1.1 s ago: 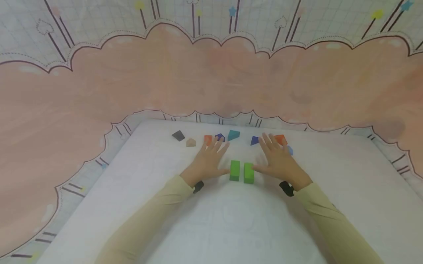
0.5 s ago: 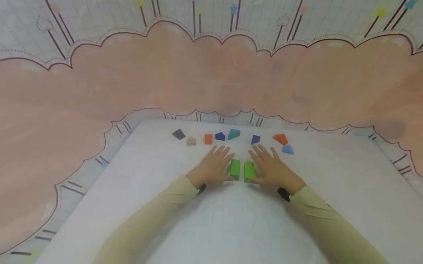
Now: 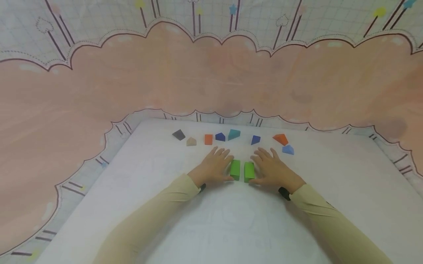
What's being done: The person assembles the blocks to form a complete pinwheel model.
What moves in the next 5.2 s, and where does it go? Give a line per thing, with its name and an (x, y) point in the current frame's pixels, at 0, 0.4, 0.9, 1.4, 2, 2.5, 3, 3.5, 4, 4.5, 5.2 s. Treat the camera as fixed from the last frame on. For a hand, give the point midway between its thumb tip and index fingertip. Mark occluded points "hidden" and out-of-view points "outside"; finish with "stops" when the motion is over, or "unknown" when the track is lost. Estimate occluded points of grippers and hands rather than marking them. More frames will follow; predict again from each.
green rectangular block: (235, 169) (235, 170) (236, 172) (236, 176) (237, 178) (238, 179) (241, 178) (240, 178) (237, 181) stops
green rectangular block: (249, 172) (249, 172) (249, 171) (248, 167) (247, 163) (245, 162) (241, 160) (240, 161) (238, 163) stops
left hand: (230, 167) (229, 168) (229, 170) (229, 175) (230, 176) (231, 177) (233, 176) (231, 178) (228, 181) stops
right hand: (246, 169) (247, 172) (247, 171) (247, 167) (246, 163) (244, 162) (241, 162) (240, 163) stops

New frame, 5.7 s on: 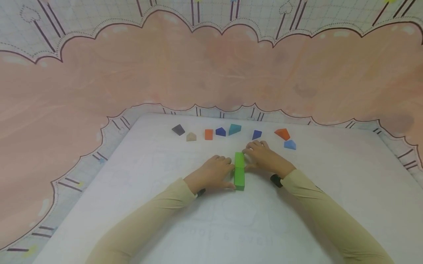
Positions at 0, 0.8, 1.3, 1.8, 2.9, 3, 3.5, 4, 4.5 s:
dark blue wedge block: (257, 134) (257, 134) (257, 134) (257, 134) (257, 134) (256, 134) (256, 137) (256, 136) (249, 140)
right hand: (239, 161) (237, 162) (238, 161) (250, 157) (252, 135) (252, 135) (252, 135) (251, 135) (245, 139)

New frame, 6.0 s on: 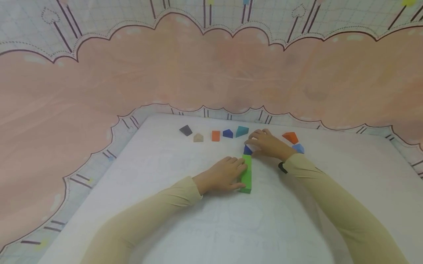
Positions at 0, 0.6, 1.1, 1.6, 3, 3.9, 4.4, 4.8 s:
right hand: (244, 150) (243, 150) (242, 152) (242, 153) (256, 145) (286, 137) stops

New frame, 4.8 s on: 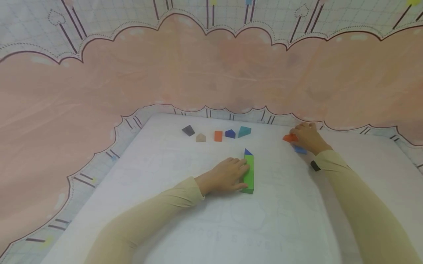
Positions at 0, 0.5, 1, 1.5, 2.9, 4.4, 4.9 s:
orange tapered block: (290, 138) (283, 141) (284, 144) (274, 148) (257, 151) (255, 153) (254, 154)
right hand: (286, 139) (280, 141) (283, 145) (275, 148) (253, 152) (244, 153) (243, 154)

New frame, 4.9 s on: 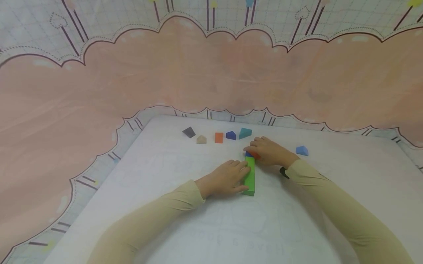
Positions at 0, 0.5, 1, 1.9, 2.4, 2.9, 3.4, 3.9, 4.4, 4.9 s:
right hand: (244, 155) (244, 155) (245, 156) (258, 151) (282, 150) (296, 150) (301, 151) stops

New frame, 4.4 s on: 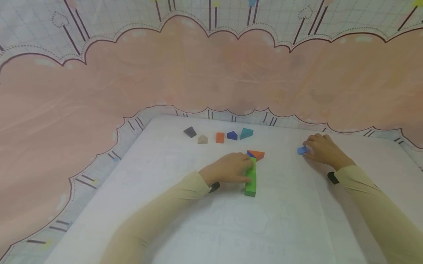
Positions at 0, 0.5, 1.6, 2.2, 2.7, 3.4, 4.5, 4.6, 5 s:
light blue pentagon block: (303, 150) (303, 151) (296, 151) (272, 146) (258, 145) (248, 146) stops
right hand: (299, 150) (301, 149) (296, 150) (271, 145) (257, 144) (246, 145) (250, 145) (252, 145) (258, 149)

